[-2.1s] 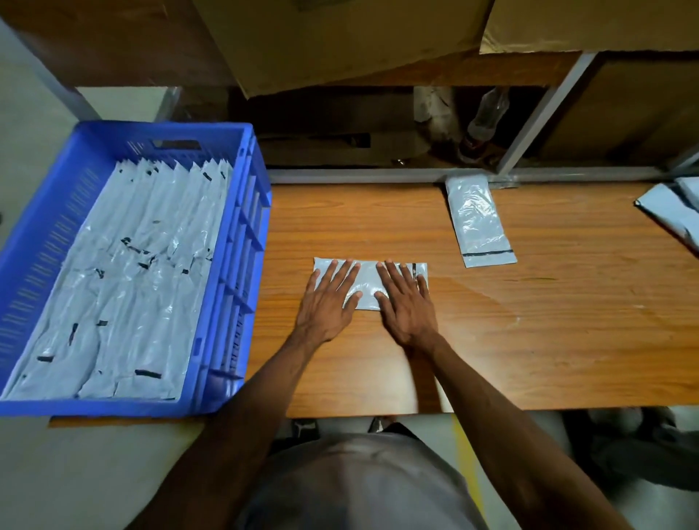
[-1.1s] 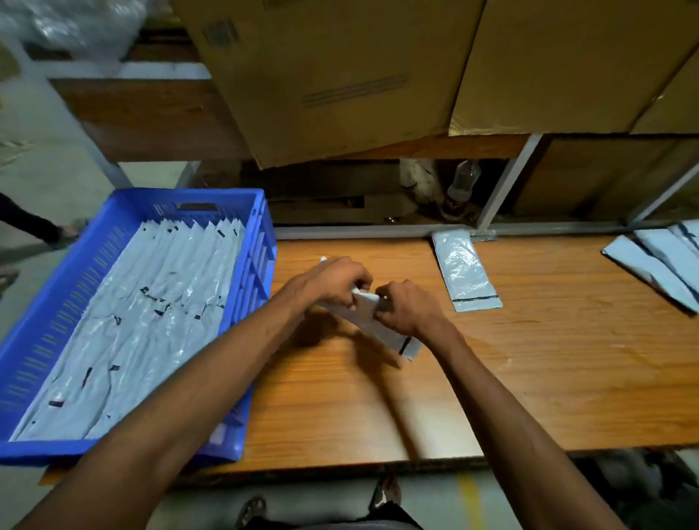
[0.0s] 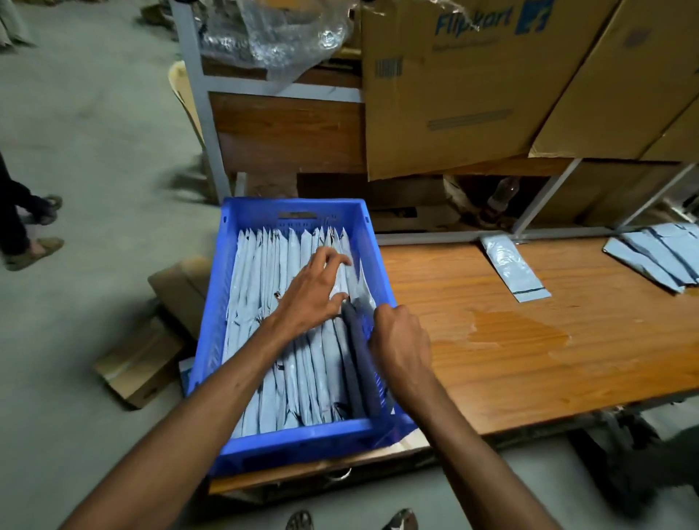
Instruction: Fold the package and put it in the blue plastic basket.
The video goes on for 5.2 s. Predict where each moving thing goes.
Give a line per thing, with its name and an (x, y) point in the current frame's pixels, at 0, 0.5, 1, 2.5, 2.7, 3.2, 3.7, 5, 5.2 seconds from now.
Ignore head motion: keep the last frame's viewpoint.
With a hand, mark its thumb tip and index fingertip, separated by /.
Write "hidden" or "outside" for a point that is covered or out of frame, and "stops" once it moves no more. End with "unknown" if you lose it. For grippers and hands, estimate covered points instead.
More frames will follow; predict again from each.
light grey plastic mailer package: (371, 333) (366, 340) (350, 346) (354, 366) (353, 362) (366, 355) hidden hidden hidden
light grey plastic mailer package: (513, 268) (513, 268) (513, 268) (513, 268) (513, 268) (513, 268) (513, 268) (460, 320) (458, 325)
left hand: (346, 297)/(348, 264) (346, 326)/(350, 325) (336, 334)/(327, 325) (355, 337)/(358, 332) (351, 332)/(358, 324) (352, 283)/(360, 265) (465, 264)/(464, 246) (458, 318)/(445, 306) (457, 322)/(444, 306)
right hand: (383, 321)/(383, 319) (374, 337)/(370, 331) (360, 334)/(360, 336) (353, 379)/(360, 375) (358, 360)/(365, 354) (379, 311)/(377, 297) (480, 269)/(483, 261) (483, 316)/(475, 308) (469, 320)/(462, 303)

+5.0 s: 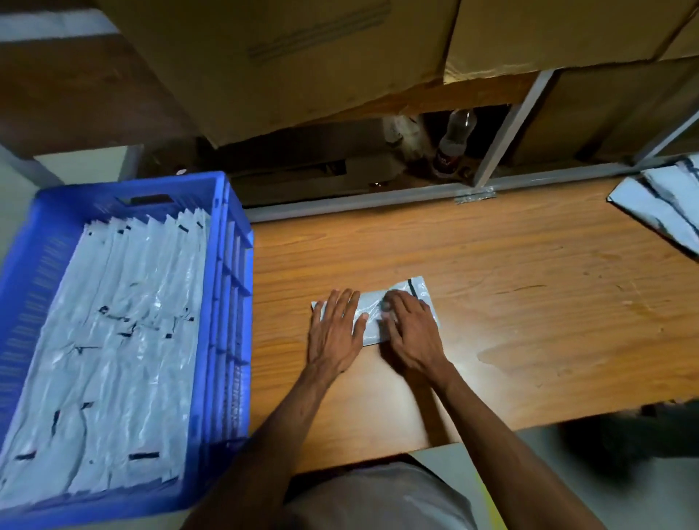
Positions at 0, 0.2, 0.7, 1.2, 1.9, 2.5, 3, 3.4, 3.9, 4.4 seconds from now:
light grey plastic mailer package: (374, 314) (370, 321) (368, 320) (370, 322) (368, 324) (357, 319) (249, 326) (154, 364) (161, 384) (167, 394)
left hand: (362, 315)/(355, 297) (358, 322)/(352, 298) (359, 319)/(352, 294) (360, 321)/(351, 295) (355, 326)/(345, 295) (337, 309)/(344, 282) (191, 283)/(214, 271) (126, 303)/(128, 269) (147, 383)/(136, 380) (165, 390)/(150, 383)
right hand: (389, 314)/(385, 302) (371, 321)/(372, 295) (374, 316)/(374, 291) (384, 313)/(375, 294) (390, 324)/(392, 292) (362, 309)/(366, 295) (224, 310)/(237, 310) (151, 354)/(156, 371) (159, 379)/(174, 371) (166, 396)/(179, 395)

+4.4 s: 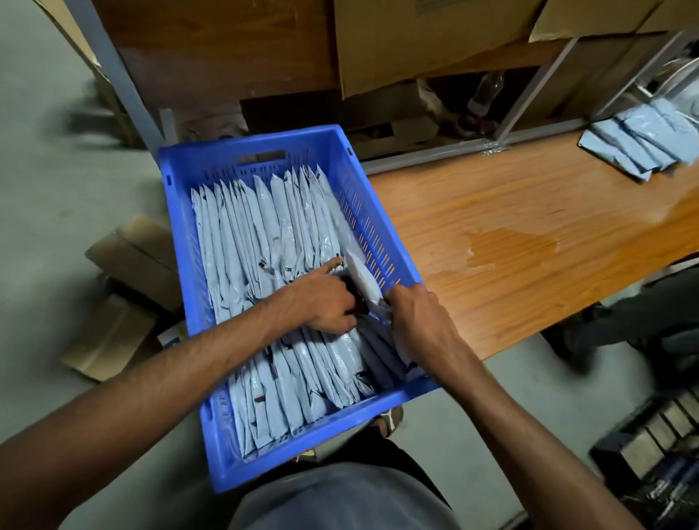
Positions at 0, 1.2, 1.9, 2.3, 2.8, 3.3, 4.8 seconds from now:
light grey plastic mailer package: (382, 309) (378, 329) (375, 327) (372, 332) (369, 336) (379, 323) (379, 323)
left hand: (354, 318)/(328, 319) (353, 297)/(379, 295) (353, 288)/(368, 288) (355, 302)/(372, 303) (360, 301)/(367, 303) (347, 300)/(365, 266) (265, 256)/(240, 233)
right hand: (392, 306)/(394, 307) (380, 328)/(385, 328) (374, 355)/(380, 355) (361, 358)/(368, 359) (375, 336)/(368, 329) (354, 340)/(373, 300) (311, 255)/(294, 225)

